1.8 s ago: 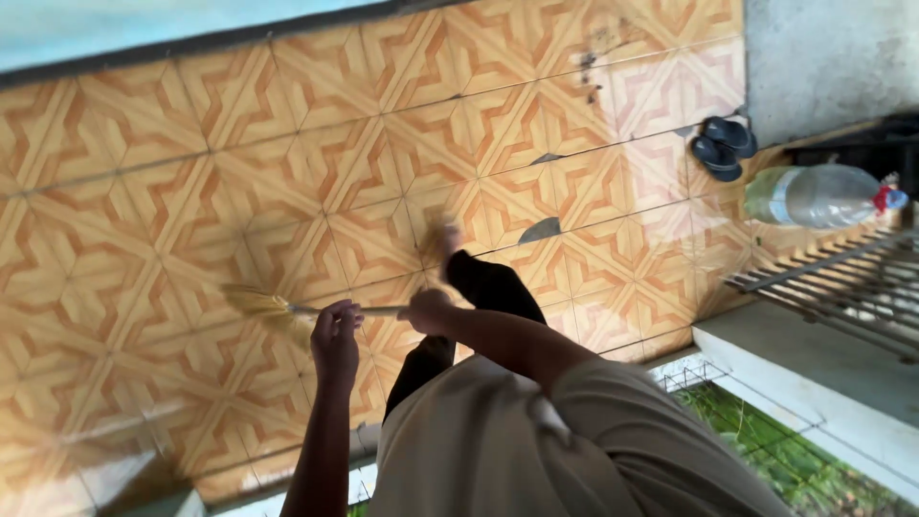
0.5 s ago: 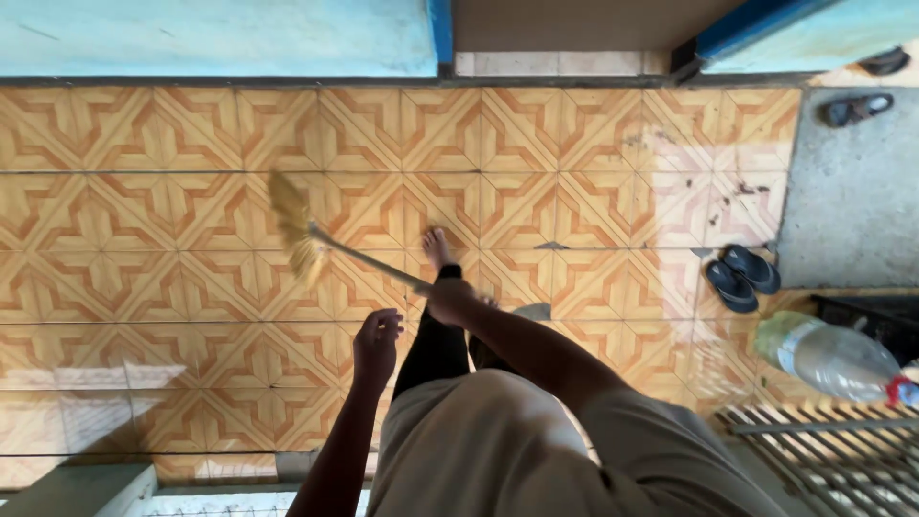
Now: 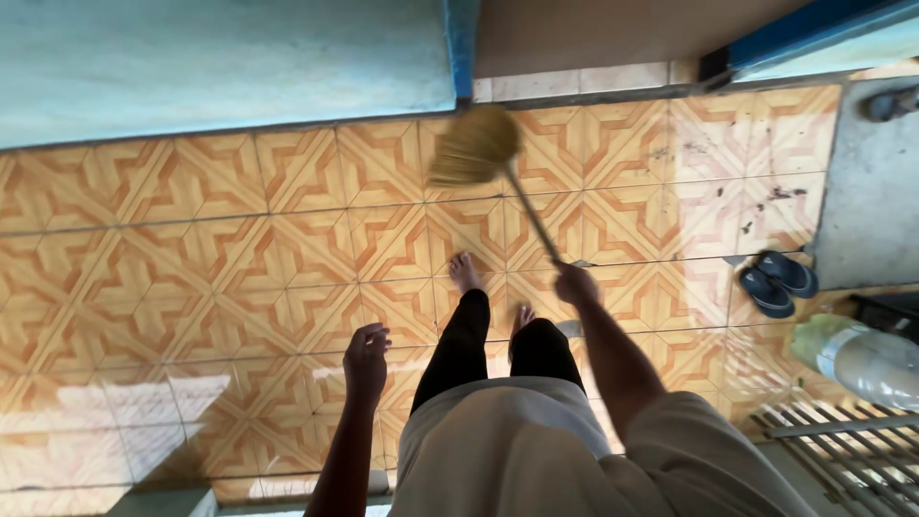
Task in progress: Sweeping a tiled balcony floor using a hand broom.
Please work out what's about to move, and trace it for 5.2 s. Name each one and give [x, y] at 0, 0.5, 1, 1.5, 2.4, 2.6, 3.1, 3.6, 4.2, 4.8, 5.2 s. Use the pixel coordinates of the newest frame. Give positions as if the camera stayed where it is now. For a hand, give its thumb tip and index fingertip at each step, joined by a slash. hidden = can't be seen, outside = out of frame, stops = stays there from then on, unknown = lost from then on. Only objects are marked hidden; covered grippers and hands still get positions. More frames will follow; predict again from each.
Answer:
straw broom with wooden handle: [508, 169] [484, 197] [628, 109] [726, 170] [679, 161] [776, 175] [598, 247] [493, 327] [763, 227] [726, 379] [457, 453]
left hand: [381, 332]/[382, 326] [444, 274]/[441, 269] [521, 289]/[515, 284] [541, 244]/[531, 240] [539, 278]/[528, 272] [544, 286]/[533, 279] [495, 400]/[490, 392] [471, 458]/[467, 450] [569, 364]/[561, 354] [688, 303]/[688, 295] [599, 438]/[600, 436]
right hand: [558, 278]/[549, 257] [597, 333]/[582, 306] [676, 219]/[663, 200] [732, 301]/[727, 298] [758, 267]/[734, 246] [813, 285]/[796, 261] [686, 401]/[680, 385] [566, 357]/[560, 345] [791, 336]/[796, 334] [590, 494]/[580, 486] [286, 479]/[288, 479]

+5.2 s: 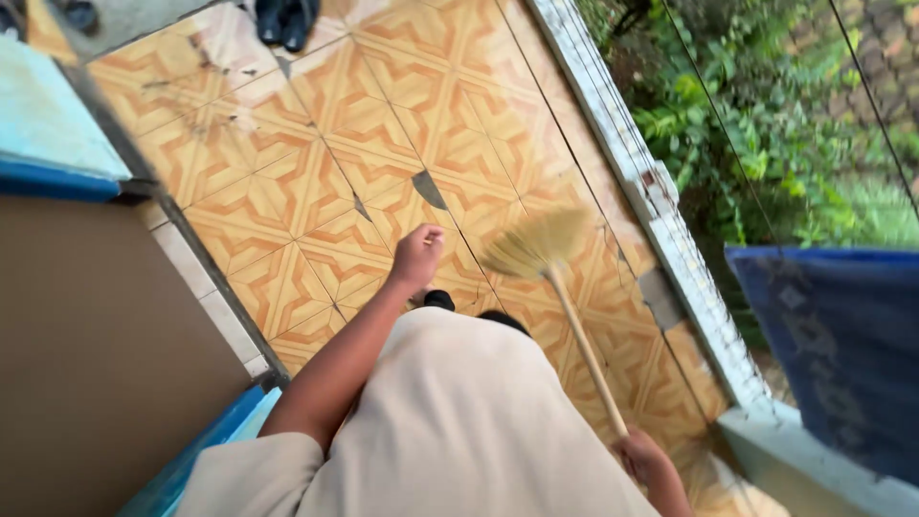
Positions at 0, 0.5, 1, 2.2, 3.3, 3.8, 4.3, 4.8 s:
straw broom with wooden handle: [554, 279] [650, 430] [375, 210] [653, 398] [600, 237] [661, 408] [423, 181] [417, 92]
left hand: [434, 235]/[435, 230] [452, 319]/[450, 316] [349, 337]/[348, 333] [522, 310]/[521, 305] [501, 276]/[498, 272] [501, 288]/[498, 284] [408, 273]/[406, 269] [384, 169]/[384, 164]
right hand: [613, 442]/[614, 439] [647, 481]/[653, 479] [426, 289]/[429, 284] [624, 417]/[623, 418] [635, 387]/[641, 371] [635, 408]/[638, 413] [459, 253]/[459, 253] [540, 269]/[543, 253]

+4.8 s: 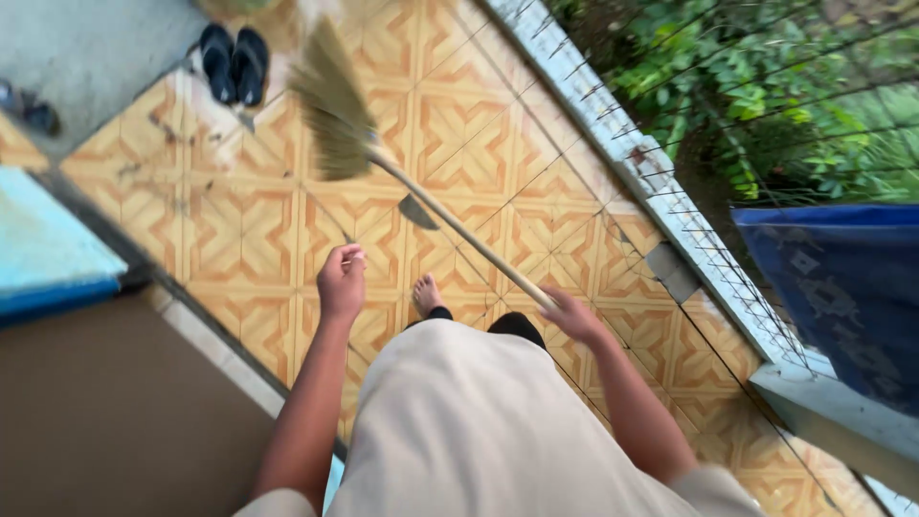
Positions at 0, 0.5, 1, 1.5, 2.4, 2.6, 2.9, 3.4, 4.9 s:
straw broom with wooden handle: [378, 157] [647, 351] [632, 229] [536, 74] [586, 137] [631, 212] [613, 172] [468, 31] outside
left hand: [360, 255]/[359, 248] [460, 169]/[460, 165] [440, 131]/[436, 128] [403, 139]/[398, 137] [401, 112]/[398, 109] [421, 108]/[418, 107] [396, 135]/[393, 133] [328, 196]/[326, 194] outside
right hand: [537, 311]/[538, 290] [632, 409]/[632, 409] [621, 260]/[619, 268] [539, 127]/[539, 138] [683, 253]/[684, 259] [679, 276]/[680, 284] [602, 200]/[606, 208] [502, 73]/[506, 71] outside

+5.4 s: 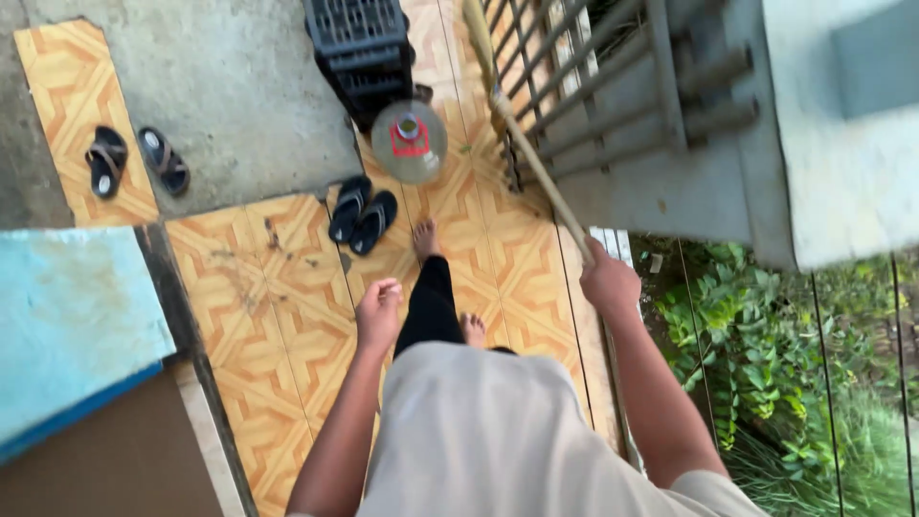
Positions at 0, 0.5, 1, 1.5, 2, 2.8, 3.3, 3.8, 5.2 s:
straw broom with wooden handle: [504, 111] outside [478, 129] [491, 276] [591, 273] [416, 349] [594, 420] [450, 348] [383, 478]
left hand: [395, 287]/[396, 282] [332, 249]/[332, 246] [355, 246]/[354, 244] [417, 330]/[416, 324] [414, 397]/[412, 389] [340, 471]/[339, 460] [332, 510]/[332, 498] outside outside
right hand: [587, 265]/[590, 237] [476, 54]/[474, 39] [528, 228]/[530, 215] [548, 387]/[547, 368] [607, 361]/[613, 355] [507, 473]/[512, 442] [575, 468]/[577, 470] [449, 414]/[451, 412] outside

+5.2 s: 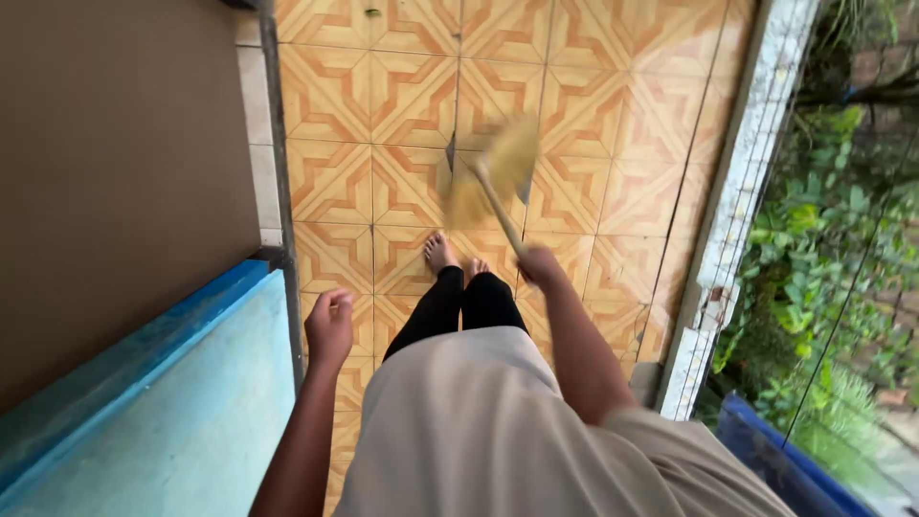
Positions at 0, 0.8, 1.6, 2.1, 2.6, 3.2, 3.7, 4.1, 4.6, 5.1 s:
straw broom with wooden handle: [481, 174] [407, 144] [356, 73] outside outside [439, 20] outside outside outside outside
left hand: [350, 297]/[349, 292] [431, 224]/[428, 220] [420, 202]/[419, 206] [455, 44]/[451, 52] outside [561, 29]/[549, 39] outside outside outside outside
right hand: [519, 261]/[523, 266] [579, 238]/[565, 219] outside/[443, 12] outside outside outside outside outside outside outside

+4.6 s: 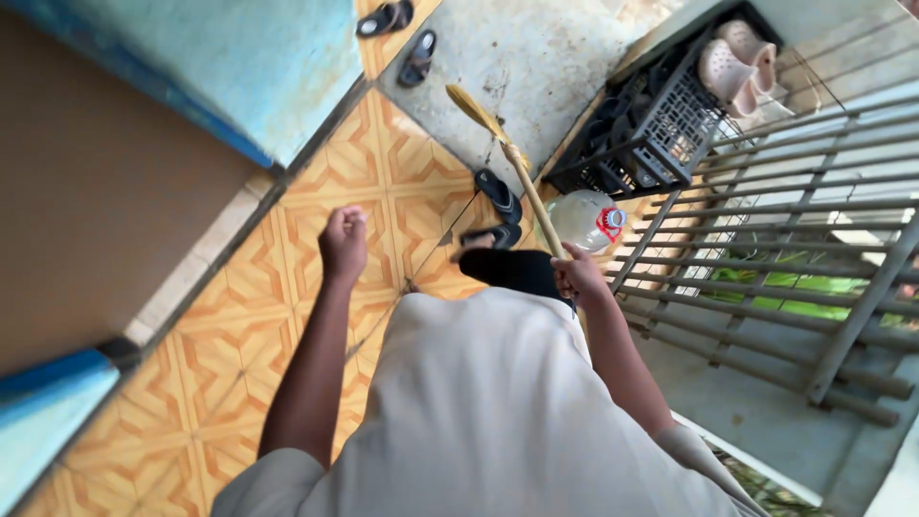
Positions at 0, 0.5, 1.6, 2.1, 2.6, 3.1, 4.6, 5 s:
straw broom with wooden handle: [513, 154] [570, 130] [606, 101] [500, 112] [265, 356] [352, 190] [443, 133] [327, 319]
left hand: [361, 216]/[360, 212] [433, 201]/[428, 197] [532, 169]/[523, 166] [461, 291]/[454, 291] [348, 359]/[344, 358] [322, 399]/[320, 396] [372, 403]/[367, 403] [383, 437]/[380, 435]
right hand: [553, 260]/[559, 241] [594, 245]/[599, 227] [648, 189]/[645, 177] [590, 206]/[584, 184] [409, 318]/[406, 316] [448, 242]/[432, 227] [517, 188]/[507, 169] [490, 332]/[489, 329]

